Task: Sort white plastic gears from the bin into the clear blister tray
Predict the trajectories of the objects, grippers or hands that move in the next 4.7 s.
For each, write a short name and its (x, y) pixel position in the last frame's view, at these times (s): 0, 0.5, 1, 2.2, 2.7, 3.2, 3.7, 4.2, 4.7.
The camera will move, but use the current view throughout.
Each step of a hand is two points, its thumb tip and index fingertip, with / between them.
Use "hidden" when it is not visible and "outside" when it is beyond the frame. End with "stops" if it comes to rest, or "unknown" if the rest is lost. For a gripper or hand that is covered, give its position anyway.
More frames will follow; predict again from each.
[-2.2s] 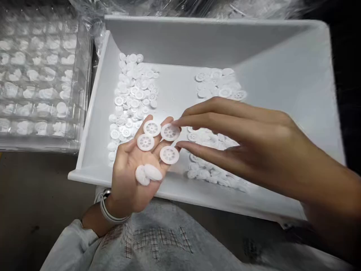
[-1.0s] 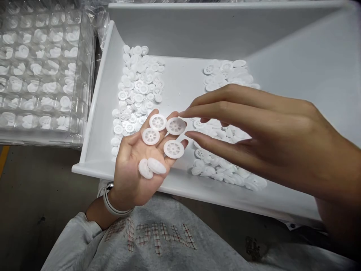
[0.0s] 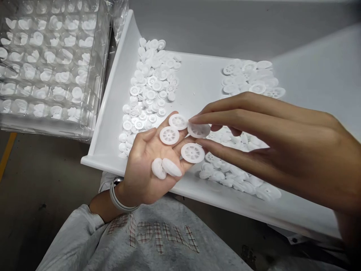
white plastic gear: (178, 122) (179, 122) (181, 123) (197, 131) (198, 128) (190, 127) (195, 129) (189, 128) (184, 124)
white plastic gear: (199, 129) (200, 133) (200, 131) (214, 144) (214, 146) (208, 147) (209, 146) (206, 141) (204, 136)
white plastic gear: (169, 135) (169, 137) (170, 137) (183, 144) (182, 144) (180, 142) (182, 146) (174, 139) (169, 136)
white plastic gear: (193, 153) (193, 154) (195, 156) (203, 163) (201, 161) (200, 157) (199, 157) (194, 154) (191, 155)
white plastic gear: (159, 169) (158, 169) (159, 170) (165, 176) (164, 175) (164, 174) (167, 173) (163, 171) (160, 169)
white plastic gear: (171, 167) (172, 168) (172, 169) (179, 175) (179, 174) (177, 173) (180, 173) (176, 170) (173, 167)
left hand: (159, 122)/(188, 102) (158, 123)/(184, 103) (159, 122)/(183, 105) (175, 125)/(209, 106) (174, 126)/(206, 107) (170, 127)/(200, 105) (173, 127)/(203, 106) (169, 126)/(197, 105) (164, 124)/(184, 107)
right hand: (200, 140)/(192, 126) (205, 144)/(198, 131) (211, 127)/(208, 111) (203, 141)/(194, 135) (211, 122)/(203, 113) (189, 149)/(189, 140) (187, 149)/(182, 145) (188, 158)/(185, 138) (195, 154)/(194, 154)

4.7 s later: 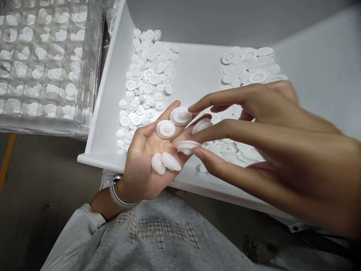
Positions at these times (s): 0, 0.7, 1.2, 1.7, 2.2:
white plastic gear: (181, 116) (178, 115) (183, 116) (188, 124) hidden
white plastic gear: (202, 126) (202, 122) (200, 126) (202, 136) hidden
white plastic gear: (166, 129) (162, 128) (166, 129) (175, 134) hidden
white plastic gear: (189, 147) (176, 139) (180, 142) (186, 148) hidden
white plastic gear: (158, 163) (154, 163) (157, 166) (161, 170) (173, 169)
white plastic gear: (171, 161) (165, 158) (169, 162) (175, 169) (184, 167)
left hand: (160, 116)/(181, 99) (154, 115)/(180, 93) (161, 117)/(186, 89) (169, 124)/(206, 106) (184, 130)/(203, 129)
right hand: (193, 146)/(192, 146) (203, 137)/(186, 106) (173, 150)/(171, 101) (172, 154)/(166, 109) (182, 132)/(176, 132)

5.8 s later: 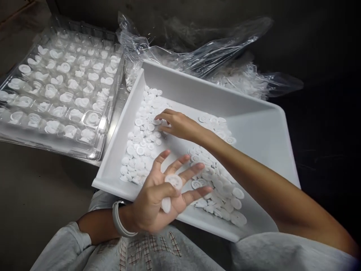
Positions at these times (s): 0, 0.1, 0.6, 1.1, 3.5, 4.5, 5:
white plastic gear: (173, 182) (179, 171) (185, 167) (186, 171) (175, 162) (177, 164) (178, 164)
white plastic gear: hidden hidden hidden hidden (192, 168) (194, 169) (229, 174)
left hand: (188, 192)/(174, 152) (189, 185)/(180, 151) (186, 177)/(191, 156) (187, 175)/(196, 156) (166, 160)/(175, 144) (167, 161)/(182, 147) (169, 161)/(181, 148)
right hand: (157, 128)/(156, 121) (155, 124)/(156, 119) (196, 175)/(193, 173) (151, 155)/(149, 148) (168, 164)/(160, 154) (191, 179)/(188, 160) (225, 172)/(227, 173)

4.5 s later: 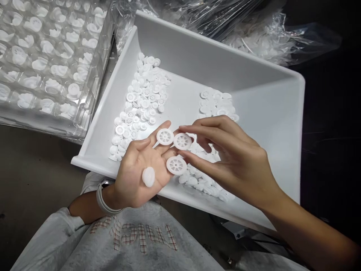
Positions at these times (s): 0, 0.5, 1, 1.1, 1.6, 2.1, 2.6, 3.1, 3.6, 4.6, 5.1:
white plastic gear: (148, 177) (149, 176) (149, 174) (148, 175) (150, 175) (177, 161) (174, 159) (175, 161) (174, 161) (175, 163) (175, 164)
white plastic gear: (183, 141) (224, 149) hidden hidden hidden hidden hidden hidden hidden hidden hidden
white plastic gear: (177, 165) (176, 164) (175, 162) (177, 160) (185, 142) (181, 138) (179, 138) (181, 140) (180, 140) (187, 145) (184, 146)
left hand: (152, 132)/(173, 119) (154, 133)/(172, 120) (152, 131)/(168, 119) (151, 132)/(168, 119) (156, 133)/(171, 121) (149, 129)/(168, 118) (149, 130)/(166, 118) (146, 128)/(170, 115) (146, 129)/(168, 114) (161, 139)/(178, 122) (160, 138)/(174, 121)
right hand: (179, 153)/(177, 130) (221, 147)/(222, 149) (175, 175)/(176, 157) (174, 168)/(176, 154) (175, 171)/(173, 159) (193, 174)/(175, 175) (197, 151)/(193, 146) unknown

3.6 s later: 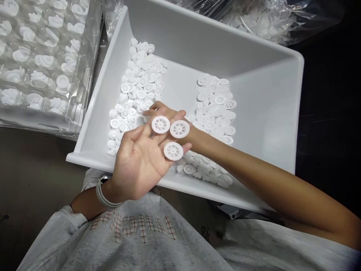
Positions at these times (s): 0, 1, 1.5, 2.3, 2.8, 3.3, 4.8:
white plastic gear: (173, 151) (174, 153) (175, 154) (181, 149) (195, 164) (212, 179) (214, 184)
white plastic gear: (161, 125) (167, 127) (164, 127) (167, 122) (186, 130) (207, 140) (205, 146)
white plastic gear: (179, 129) (187, 133) (184, 134) (186, 126) (201, 143) (217, 161) (222, 165)
white plastic gear: hidden (160, 141) (157, 141) (159, 138) (176, 148) (194, 158) (188, 163)
left hand: (143, 119)/(165, 103) (159, 129)/(176, 110) (158, 128)/(172, 109) (159, 127)/(176, 101) (230, 200)/(326, 158) (197, 174)/(238, 123) (193, 165)/(199, 114)

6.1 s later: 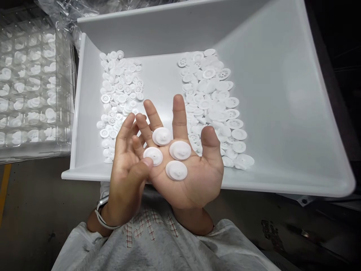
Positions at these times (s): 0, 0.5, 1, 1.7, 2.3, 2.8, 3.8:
white plastic gear: (176, 170) (178, 172) (178, 171) (178, 169) (178, 169) (175, 169) (139, 169)
white plastic gear: (162, 136) (166, 138) (168, 138) (171, 136) (170, 135) (168, 135) (130, 144)
white plastic gear: (180, 150) (183, 152) (183, 152) (184, 150) (184, 149) (182, 151) (143, 150)
white plastic gear: (153, 157) (154, 159) (156, 159) (158, 155) (156, 154) (154, 155) (127, 160)
left hand: (155, 156)/(137, 114) (132, 144)/(144, 112) (133, 147)/(143, 114) (143, 156)/(140, 120) (135, 152)/(133, 119) (124, 146)/(130, 118) (122, 134)/(134, 111)
right hand: (215, 121)/(182, 94) (220, 124)/(188, 95) (215, 124)/(190, 96) (198, 146)/(190, 99) (224, 127)/(191, 92) (204, 138)/(188, 91) (152, 162)/(144, 130)

